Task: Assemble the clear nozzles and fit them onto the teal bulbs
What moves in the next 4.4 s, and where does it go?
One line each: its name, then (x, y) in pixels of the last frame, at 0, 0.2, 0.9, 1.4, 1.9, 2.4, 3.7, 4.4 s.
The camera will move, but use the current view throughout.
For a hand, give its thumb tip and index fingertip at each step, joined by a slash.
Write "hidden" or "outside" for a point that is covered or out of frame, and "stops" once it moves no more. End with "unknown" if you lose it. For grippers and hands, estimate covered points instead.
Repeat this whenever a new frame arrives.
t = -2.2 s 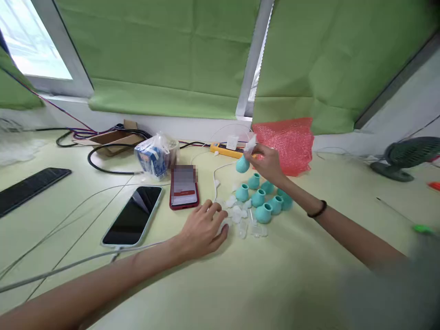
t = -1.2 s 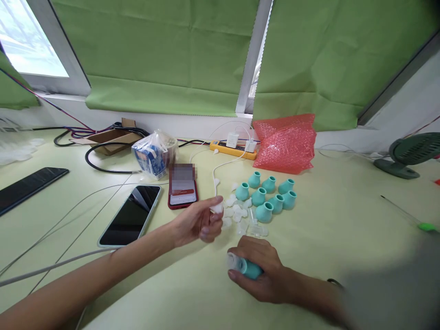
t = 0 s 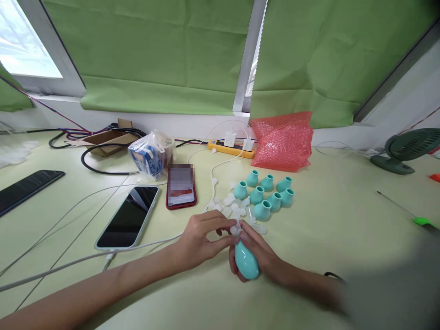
teal bulb: (246, 261) (246, 259) (246, 257) (251, 254) (245, 255) (247, 292) (241, 173) (241, 173)
clear plastic nozzle: (236, 232) (237, 229) (239, 226) (246, 222) (233, 247) (225, 237) hidden hidden
left hand: (238, 239)/(241, 229) (233, 235)/(237, 237) (231, 231)/(238, 232) (223, 222)/(222, 224) (235, 231)/(224, 241) (229, 218)/(216, 247) (226, 236)/(232, 213) (228, 249)/(238, 229)
right hand: (239, 232)/(229, 233) (240, 232)/(232, 239) (241, 230)/(234, 235) (248, 229)/(242, 233) (229, 262)/(234, 268) (239, 303)/(236, 293) (242, 238)/(233, 225) (242, 239)/(231, 224)

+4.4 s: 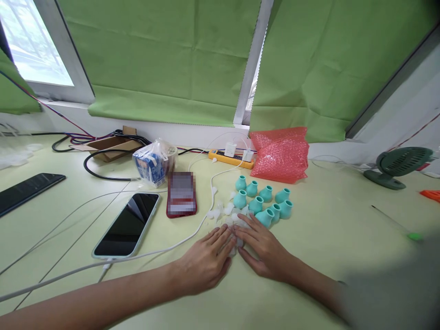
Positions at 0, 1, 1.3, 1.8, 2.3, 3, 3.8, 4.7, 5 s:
clear plastic nozzle: hidden (241, 245) (241, 244) (244, 245) (244, 249) (244, 247) (243, 250) (245, 252) (239, 256)
left hand: (229, 260)/(238, 239) (217, 226)/(215, 225) (218, 227)/(215, 226) (235, 245)/(237, 244) (237, 264)/(238, 259) (236, 249)/(237, 246) (233, 251)/(241, 242) (238, 252)/(241, 243) (245, 265)/(243, 267)
right hand: (243, 250)/(231, 234) (242, 249)/(233, 240) (240, 248)/(240, 241) (245, 252)/(241, 243) (244, 256)/(239, 243) (242, 255)/(243, 244) (239, 259)/(242, 247) (245, 259)/(244, 245) (243, 266)/(242, 256)

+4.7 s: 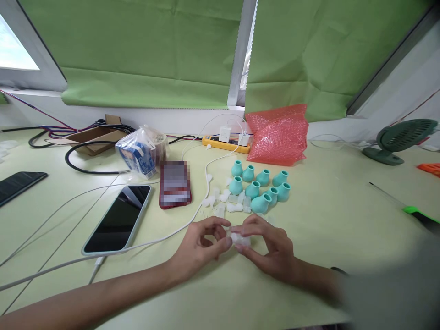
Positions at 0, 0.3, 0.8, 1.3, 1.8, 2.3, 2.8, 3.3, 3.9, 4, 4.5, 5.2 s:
teal bulb: (260, 204) (260, 204) (260, 204) (260, 204) (260, 204) (260, 204) (260, 204) (258, 206) (225, 242) (221, 242) (207, 230) (213, 239)
clear plastic nozzle: (239, 240) (232, 245) (230, 245) (232, 242) (234, 238) (232, 247) (276, 191) (271, 199) (254, 231) (252, 236) (250, 310) (241, 235)
left hand: (231, 241)/(235, 231) (239, 254)/(237, 255) (241, 250)/(239, 253) (239, 251)/(243, 246) (236, 248)/(239, 235) (241, 262)/(236, 248) (224, 242)/(232, 242) (222, 246)/(233, 250) (235, 256)/(237, 231) (230, 251)/(233, 231) (223, 233)/(218, 222) (230, 246)/(227, 230)
right hand: (240, 247)/(237, 234) (237, 254)/(234, 246) (236, 251)/(233, 243) (237, 248)/(234, 239) (238, 245)/(240, 241) (239, 249)/(224, 243) (273, 194)/(274, 187) (263, 202)/(258, 197) (246, 231)/(244, 230) (249, 234)/(241, 232) (250, 302)/(246, 297) (241, 234)/(248, 230)

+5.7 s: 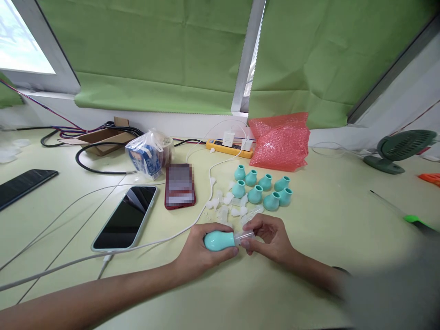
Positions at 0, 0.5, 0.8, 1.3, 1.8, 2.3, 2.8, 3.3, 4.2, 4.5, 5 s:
teal bulb: (219, 240) (218, 242) (220, 245) (216, 242) (217, 240) (213, 235) (214, 241) (215, 243) (286, 207) (315, 176) (300, 187)
clear plastic nozzle: (243, 237) (241, 241) (241, 241) (239, 238) (239, 236) (235, 230) (236, 235) (235, 238) (300, 190) (321, 166) (308, 178)
white silicone tip: hidden hidden hidden (245, 221) (245, 220) (250, 219) (246, 232) (245, 234) (307, 182) (324, 160) (319, 165)
left hand: (237, 250)/(232, 236) (232, 249)/(230, 236) (234, 250)/(232, 238) (235, 248)/(231, 237) (235, 247)/(231, 237) (233, 239)/(229, 230) (232, 244)/(233, 234) (233, 246)/(233, 236) (225, 241)/(232, 223) (220, 234)/(228, 226) (217, 229)/(221, 222)
right hand: (242, 245)/(247, 235) (238, 250)/(239, 238) (237, 248)/(241, 242) (250, 222)/(245, 216) (239, 224)/(232, 207) (254, 226)/(250, 217) (253, 238)/(248, 236) (251, 240)/(248, 240) (310, 173)/(312, 176) (328, 153)/(326, 152) (313, 160)/(325, 153)

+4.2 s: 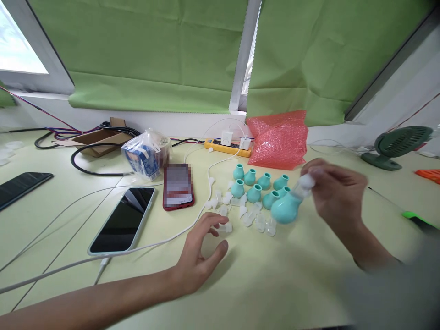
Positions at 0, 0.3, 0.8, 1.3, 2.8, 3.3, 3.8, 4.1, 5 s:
teal bulb: (285, 208) (314, 175) (299, 185) stops
clear plastic nozzle: (300, 192) (320, 164) (307, 176) stops
white silicone tip: (307, 182) (323, 158) (318, 164) (312, 171) stops
left hand: (224, 242)/(231, 224) (219, 236)/(227, 227) (215, 230)/(219, 222) (212, 229)/(213, 221) (216, 239)/(227, 238) (216, 242)/(228, 240) (225, 241)/(231, 230) (231, 240)/(231, 220) (228, 237)/(228, 226)
right hand: (309, 172)/(311, 175) (326, 151)/(325, 150) (312, 158)/(324, 151) (230, 233)/(220, 218) unknown

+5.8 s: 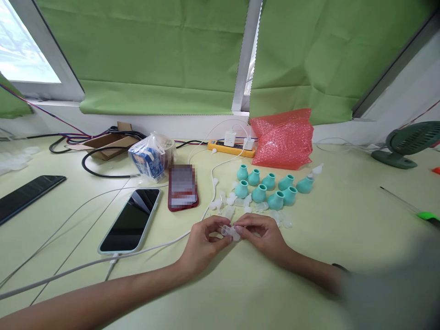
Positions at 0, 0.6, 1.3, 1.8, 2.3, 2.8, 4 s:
right hand: (237, 229)/(232, 230) (238, 241)/(231, 226) stops

